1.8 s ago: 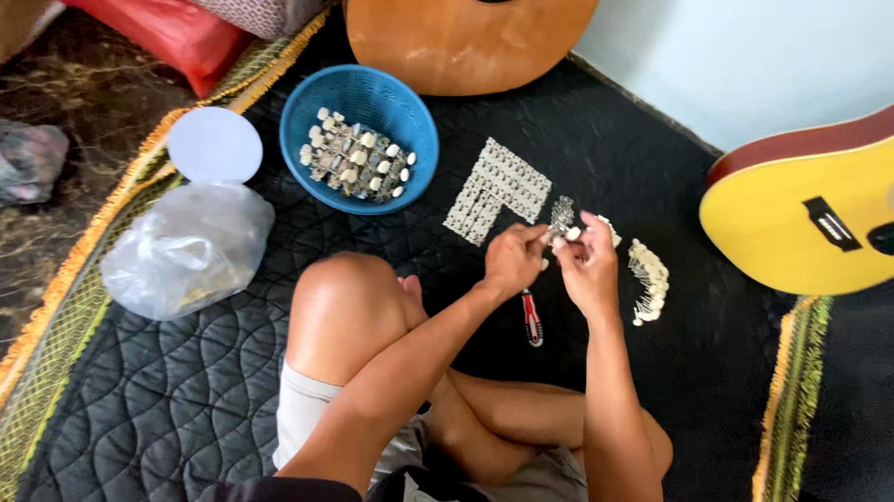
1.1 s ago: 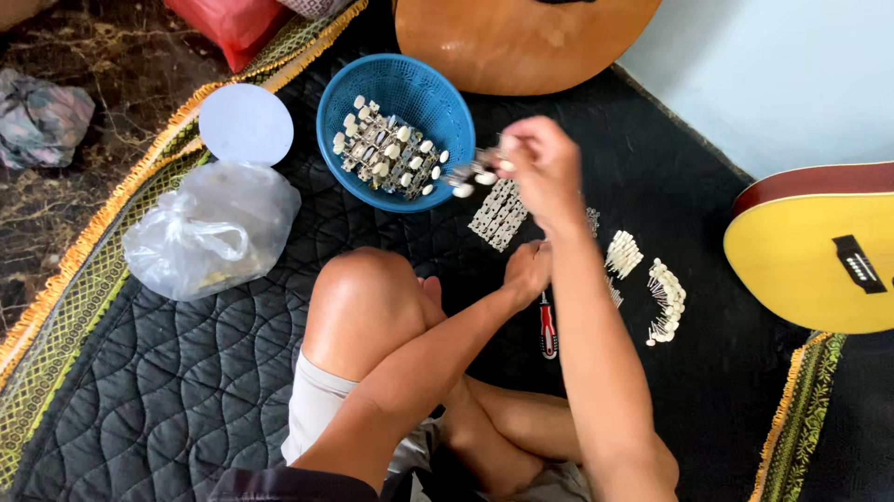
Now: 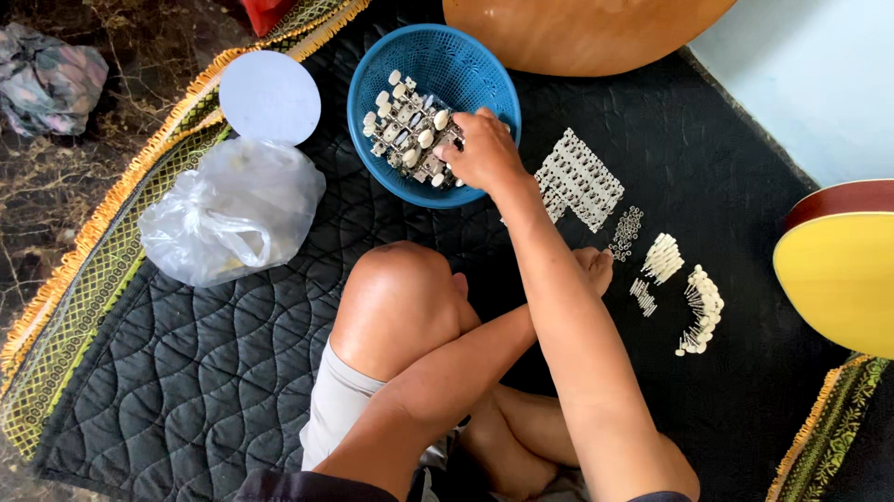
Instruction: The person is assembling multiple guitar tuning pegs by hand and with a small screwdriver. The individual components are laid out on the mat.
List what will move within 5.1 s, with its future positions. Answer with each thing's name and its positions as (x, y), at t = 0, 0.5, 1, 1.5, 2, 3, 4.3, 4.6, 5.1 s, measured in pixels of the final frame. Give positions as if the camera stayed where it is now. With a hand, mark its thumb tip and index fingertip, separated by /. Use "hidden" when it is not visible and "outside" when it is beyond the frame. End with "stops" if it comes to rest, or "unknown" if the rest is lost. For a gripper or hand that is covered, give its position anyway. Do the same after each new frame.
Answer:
assembled three-key tuner strip: (448, 158) (459, 165) (470, 173) stops
metal tuner base plate: hidden hidden (563, 237) (565, 243) (622, 268) (627, 305) (640, 320) (644, 321) (634, 318)
tuning key with cream knob: hidden hidden hidden hidden hidden (712, 370) (682, 341) (681, 342) (664, 340)
left hand: (608, 245)/(600, 265) (614, 280)/(602, 292) (573, 323)/(563, 313) (565, 305)/(559, 304) (605, 281)/(600, 260) (624, 309)/(631, 312) (643, 320)/(640, 338) (643, 320)/(641, 339) (639, 310)/(625, 337)
right hand: (446, 148)/(455, 120) (449, 167)/(471, 132) (592, 234)/(588, 228) (576, 235)/(576, 232) (641, 273)/(641, 267) (711, 375)/(708, 374) (675, 344)/(685, 337) (679, 344)/(686, 339) (660, 342)/(663, 339)

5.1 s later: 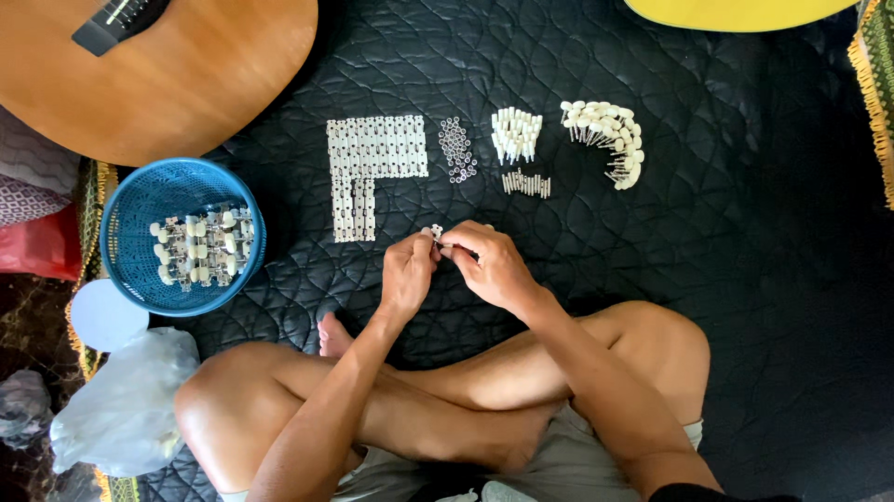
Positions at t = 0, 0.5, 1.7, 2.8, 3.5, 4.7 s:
tuning key with cream knob: (443, 244) (442, 248) (444, 245) (446, 230) (463, 246) (450, 235)
left hand: (427, 230)/(440, 259) (422, 239)/(436, 264) (422, 234)/(435, 257) (428, 239)/(442, 236) (449, 247)/(459, 245) (434, 237)/(449, 231)
right hand: (447, 247)/(436, 246) (444, 250)/(434, 248) (458, 242)/(454, 254) (562, 206)/(559, 200) (459, 235)/(452, 227) (482, 170)/(476, 168)

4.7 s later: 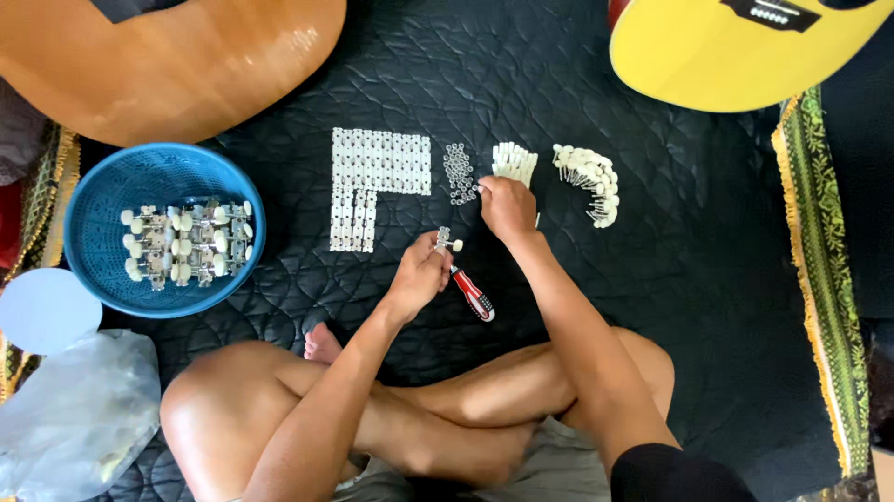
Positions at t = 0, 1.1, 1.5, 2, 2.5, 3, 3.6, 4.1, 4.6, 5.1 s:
metal tuner base plate: (440, 244) (450, 250) (447, 256) (445, 257) (446, 259) (446, 260) (445, 261) (438, 251) (419, 243) (419, 243)
tuning key with cream knob: (455, 245) (463, 254) (457, 261) (456, 259) (456, 261) (456, 264) (455, 264) (450, 257) (431, 247) (429, 248)
small metal gear: (478, 188) (477, 251) (454, 249) (450, 250) (451, 252) (450, 252) (449, 254) (439, 248) (421, 240) (420, 239)
flag-patterned screwdriver: (471, 291) (471, 291) (471, 291) (471, 291) (471, 291) (471, 291) (471, 291) (471, 291) (480, 250) (463, 264)
left hand: (441, 246)/(453, 242) (443, 255)/(451, 244) (441, 259)/(447, 245) (443, 260)/(444, 243) (443, 262)/(443, 244) (441, 264)/(449, 260) (441, 264)/(452, 267) (433, 258)/(442, 256) (414, 252)/(417, 238) (410, 249)/(410, 234)
right hand: (483, 188)/(476, 186) (480, 254)/(475, 245) (462, 250)/(457, 249) (457, 253)/(456, 247) (456, 254)/(453, 251) (457, 254)/(452, 251) (455, 254)/(450, 249) (475, 245)/(471, 238) (482, 270)/(487, 253) (467, 273)/(465, 254)

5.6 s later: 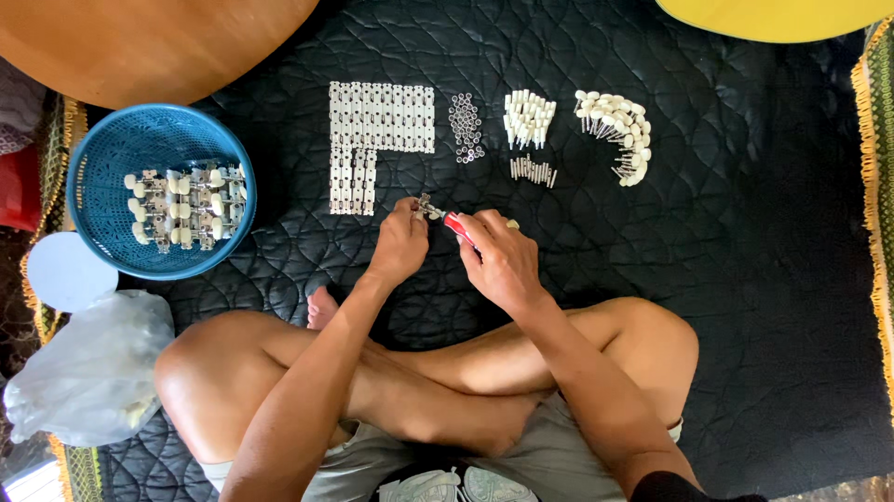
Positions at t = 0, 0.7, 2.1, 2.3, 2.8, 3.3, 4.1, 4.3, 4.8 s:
metal tuner base plate: (422, 208) (419, 198) (412, 194) stops
left hand: (414, 214)/(415, 199) (412, 212)/(399, 178) (406, 208)/(391, 173) stops
right hand: (460, 239)/(456, 221) (453, 242)/(468, 222) (464, 234)/(470, 216) (476, 223)/(468, 221) (467, 228)/(479, 203) (482, 214)/(477, 209) (483, 208)/(466, 220) (468, 228)/(476, 210) (476, 218)/(469, 217)

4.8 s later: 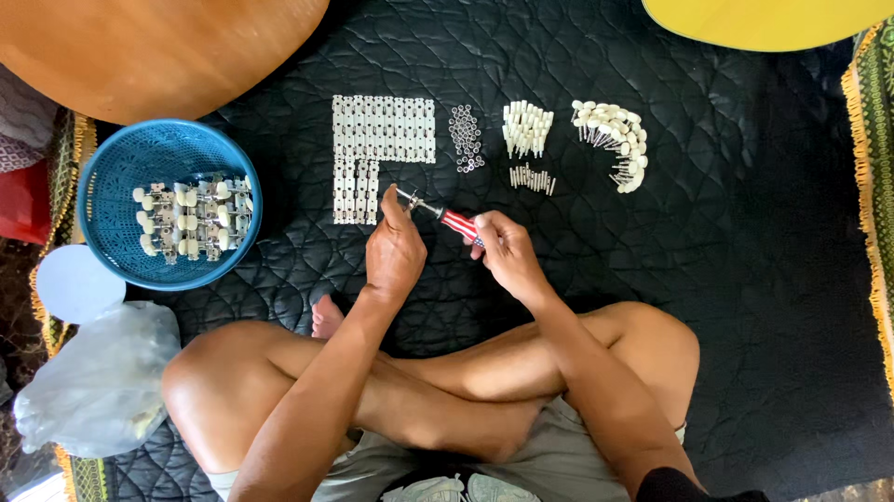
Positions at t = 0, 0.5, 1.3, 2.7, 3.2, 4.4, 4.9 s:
right hand: (477, 225)/(471, 225) (475, 225)/(470, 220) (471, 231)/(479, 210) (469, 225)/(463, 221) (473, 225)/(461, 228) (461, 239)/(467, 229) (464, 242)/(465, 240)

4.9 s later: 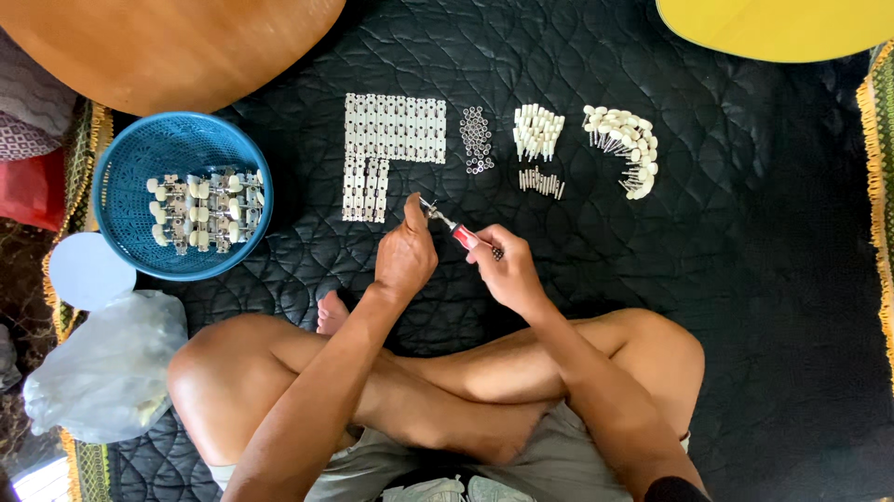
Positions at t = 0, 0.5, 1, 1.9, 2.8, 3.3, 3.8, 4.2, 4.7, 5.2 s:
metal tuner base plate: (430, 211) (433, 216) (433, 219) (414, 215) (445, 227) (445, 222) (459, 226) (464, 229) stops
tuning key with cream knob: hidden hidden hidden (428, 219) (456, 202) (460, 198) (476, 206) (483, 209) stops
flag-patterned screwdriver: (469, 238) (468, 242) (469, 252) (495, 245) (495, 245) (495, 245) hidden hidden hidden hidden
tuning key with cream knob: hidden hidden hidden hidden (648, 188) (643, 190) (488, 225) (478, 230) (473, 233) (470, 238)
left hand: (421, 226)/(413, 194) (424, 232)/(415, 198) (425, 238)/(418, 203) (417, 205)/(428, 210) (445, 225)/(446, 192) (447, 215)/(447, 189) (467, 241)/(461, 194) (470, 240)/(475, 225) (468, 242)/(475, 229) (465, 245)/(456, 224)
right hand: (470, 244)/(471, 241) (464, 248)/(470, 234) (467, 240)/(464, 253) (617, 193)/(616, 184) (646, 193)/(644, 179) (649, 197)/(643, 189) (498, 228)/(490, 217) (485, 232)/(470, 226) (486, 228)/(468, 227) (481, 232)/(464, 234)

